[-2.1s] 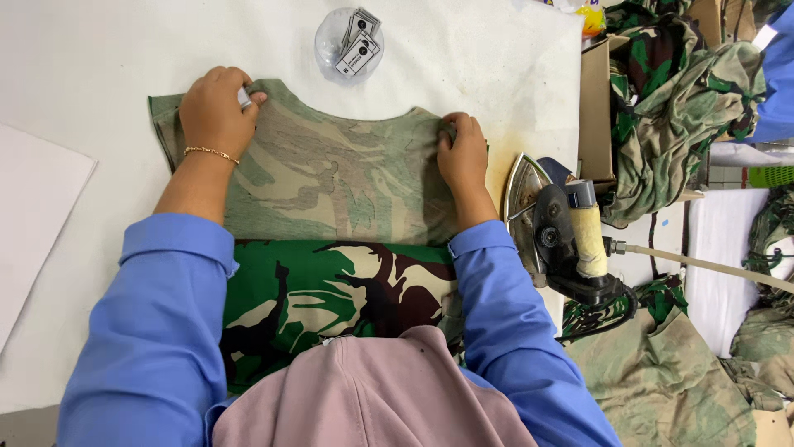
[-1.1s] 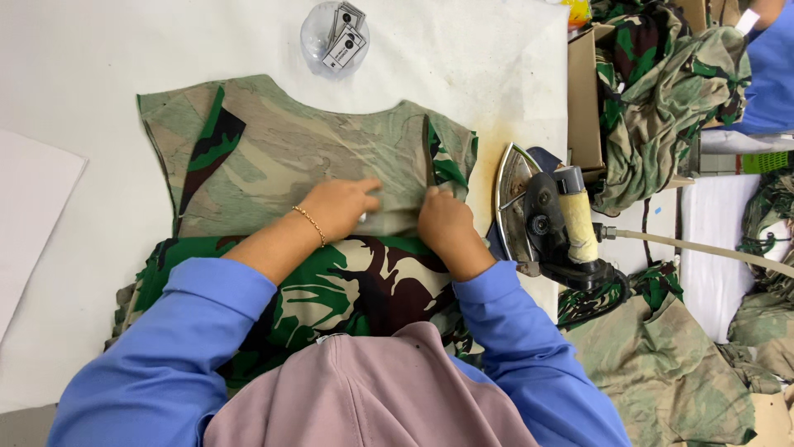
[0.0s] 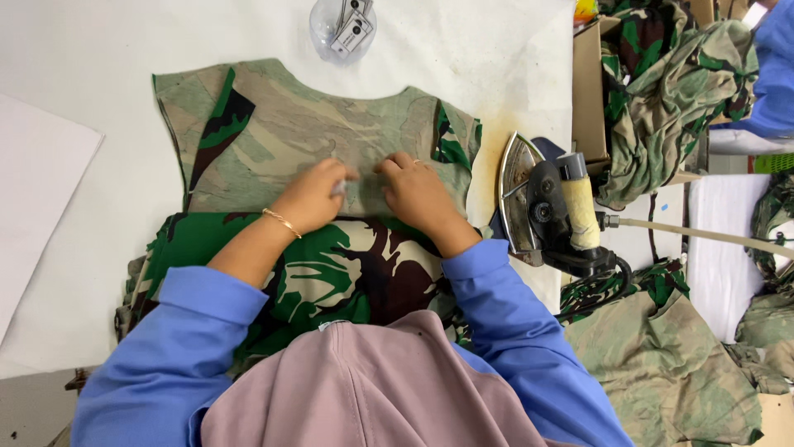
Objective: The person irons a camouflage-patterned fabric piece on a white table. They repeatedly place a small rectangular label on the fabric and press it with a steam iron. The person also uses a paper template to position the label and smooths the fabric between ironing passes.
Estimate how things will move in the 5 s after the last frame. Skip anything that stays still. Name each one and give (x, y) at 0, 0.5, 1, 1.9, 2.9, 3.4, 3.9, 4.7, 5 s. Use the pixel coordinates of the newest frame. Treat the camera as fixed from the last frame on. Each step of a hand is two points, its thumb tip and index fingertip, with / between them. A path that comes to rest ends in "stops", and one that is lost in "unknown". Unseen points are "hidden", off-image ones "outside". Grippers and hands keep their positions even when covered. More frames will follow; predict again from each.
stack of small white labels: (339, 187) (337, 232) (298, 137) (319, 134) (315, 134) (289, 190) (317, 145) (318, 142) (287, 161)
small white size label: hidden (343, 217) (361, 150) (347, 131) stops
left hand: (338, 194)/(353, 182) (331, 206)/(360, 182) (323, 147)/(319, 134) (330, 144)/(331, 118) (327, 147)/(324, 117) (300, 197)/(300, 178) (332, 155)/(326, 123) (330, 148)/(324, 122) (302, 161)/(298, 136)
right hand: (384, 195)/(379, 176) (344, 227)/(348, 212) (375, 157)/(375, 153) (354, 146)/(353, 125) (365, 142)/(364, 127) (551, 181)/(583, 159) (363, 155)/(366, 124) (357, 143)/(362, 121) (493, 149)/(521, 115)

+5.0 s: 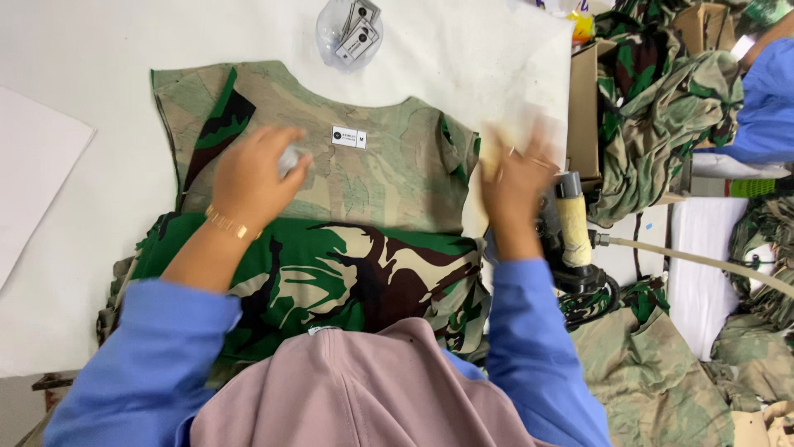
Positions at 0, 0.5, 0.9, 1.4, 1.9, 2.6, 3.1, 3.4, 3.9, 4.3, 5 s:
steam iron: (562, 226) (527, 214) (368, 147) (527, 192) (556, 218) stops
stack of small white labels: (289, 160) (249, 205) (249, 212) (253, 205) (222, 283) (242, 351) (276, 323) (254, 286) (119, 278) (218, 112) (234, 63)
camouflage fabric piece: (329, 273) (329, 273) (329, 273) (329, 273) (329, 273) (303, 257) (313, 268) (319, 254) (326, 246) (337, 161) (331, 160)
left hand: (304, 161)/(302, 136) (264, 198)/(258, 176) (260, 203)/(255, 179) (260, 207)/(255, 186) (224, 264)/(243, 257) (278, 351)/(258, 322) (288, 327)/(285, 305) (249, 287)/(250, 282) (142, 261)/(148, 262) (247, 125)/(226, 112) (252, 66)/(241, 69)
right hand: (496, 159)/(526, 128) (538, 194)/(554, 194) (348, 112)/(381, 100) (526, 146)/(552, 159) (501, 215)/(521, 185) (292, 289)/(300, 293) (310, 317)/(316, 307) (343, 303)/(343, 290) (489, 291)/(477, 289) (422, 147)/(439, 141) (432, 113)/(440, 96)

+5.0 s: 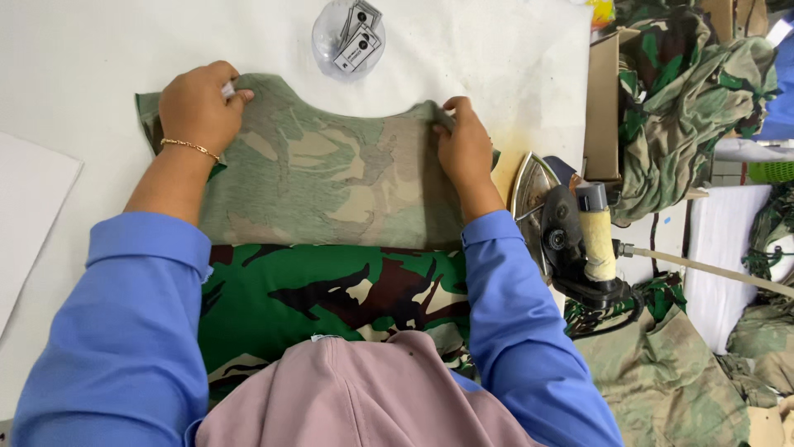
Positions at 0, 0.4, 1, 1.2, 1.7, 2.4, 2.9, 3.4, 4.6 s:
stack of small white labels: (228, 91) (281, 135) (300, 158) (276, 143) (309, 258) (328, 338) (332, 336) (339, 342) (325, 342)
small white size label: hidden hidden hidden hidden hidden hidden hidden (343, 354) (363, 342)
left hand: (248, 93)/(236, 96) (275, 130)/(279, 129) (309, 167)/(305, 143) (286, 148)/(280, 113) (304, 232)/(354, 221) (306, 300)/(363, 286) (311, 299)/(365, 285) (319, 301)/(371, 292) (362, 330)/(357, 320)
right hand: (441, 132)/(449, 114) (436, 159)/(423, 154) (397, 172)/(409, 131) (391, 163)/(406, 121) (382, 238)/(378, 220) (326, 376)/(328, 345) (336, 386)/(335, 356) (332, 383)/(339, 347) (378, 343)/(376, 337)

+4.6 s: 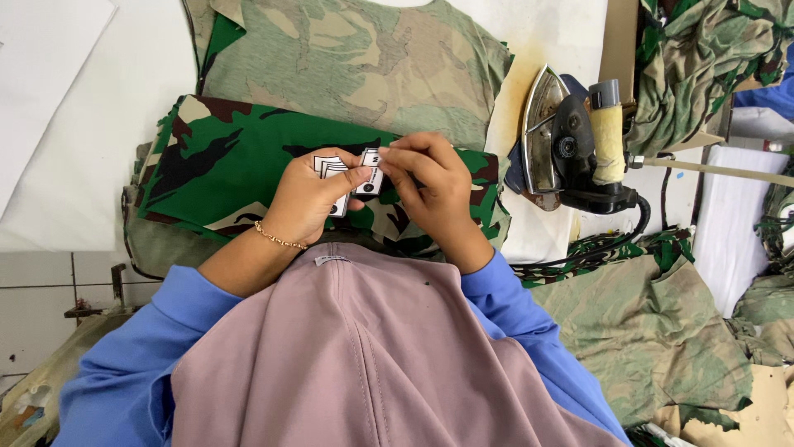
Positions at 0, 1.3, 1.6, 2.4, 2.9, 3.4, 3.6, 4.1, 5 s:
steam iron: (579, 143) (579, 143) (579, 143) (579, 143) (579, 143) (579, 143) (579, 143) (579, 143) (390, 42)
stack of small white labels: (333, 180) (335, 160) (335, 73) (377, 56) (314, 18) (342, 34) (342, 35) (324, 21) (262, 156)
small white size label: (370, 173) (360, 162) (394, 77) (419, 23) (372, 40) stops
left hand: (369, 170)/(364, 165) (353, 143)/(356, 147) (357, 58)/(351, 53) (379, 71)/(373, 46) (342, 29)/(320, 23) (352, 49)/(351, 21) (351, 47)/(350, 21) (341, 36)/(333, 3) (299, 166)/(298, 160)
right hand: (384, 161)/(383, 150) (371, 158)/(370, 158) (407, 76)/(412, 51) (433, 28)/(434, 21) (383, 43)/(390, 25) (378, 52)/(386, 33) (378, 52)/(386, 34) (426, 32)/(442, 11) (363, 4)/outside

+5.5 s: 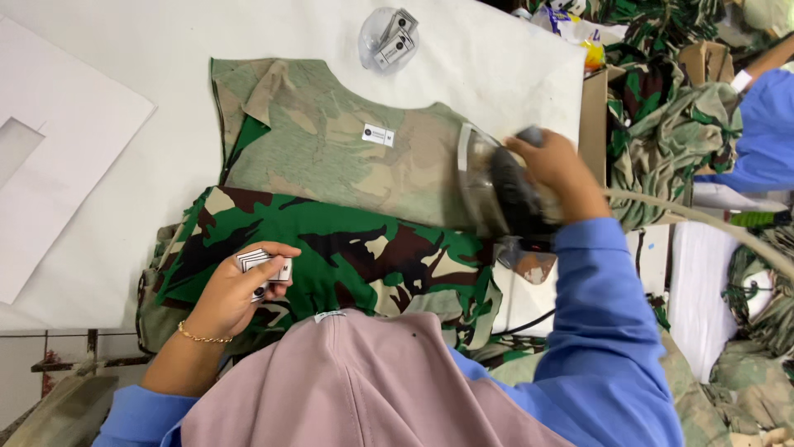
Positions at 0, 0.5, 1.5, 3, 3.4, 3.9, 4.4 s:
steam iron: (509, 186) (558, 229) stops
stack of small white labels: (262, 268) (286, 273) (245, 256) (332, 165) (315, 123) (316, 148) (345, 230)
camouflage fabric piece: (335, 257) (335, 257) (348, 249) (357, 155) (353, 149) (360, 151) (351, 149)
left hand: (282, 262)/(293, 255) (303, 282)/(310, 258) (254, 260)/(258, 250) (322, 159)/(328, 154) (309, 114)/(312, 107) (329, 158)/(327, 129) (356, 238)/(367, 200)
right hand: (503, 144)/(527, 147) (475, 239)/(474, 219) (468, 312)/(481, 304) (384, 160)/(384, 128) (372, 200)/(367, 155) (434, 158)/(440, 126) (365, 241)/(366, 225)

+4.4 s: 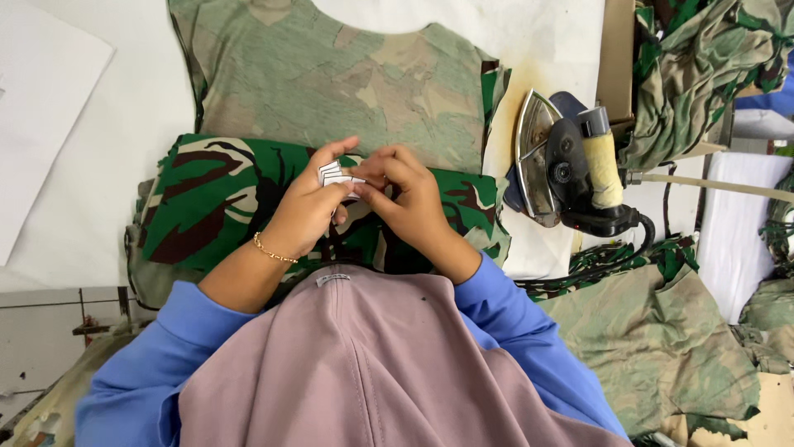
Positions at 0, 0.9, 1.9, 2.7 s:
steam iron: (574, 166) (574, 166) (574, 166) (452, 89)
stack of small white labels: (333, 178) (335, 60) (322, 44) (250, 147)
small white size label: (349, 185) (363, 68) stops
left hand: (345, 186)/(356, 143) (346, 84)/(347, 52) (335, 67)/(333, 33) (262, 139)/(255, 127)
right hand: (354, 188)/(353, 170) (372, 83)/(378, 59) (396, 70)/(408, 43) (443, 62)/(477, 48)

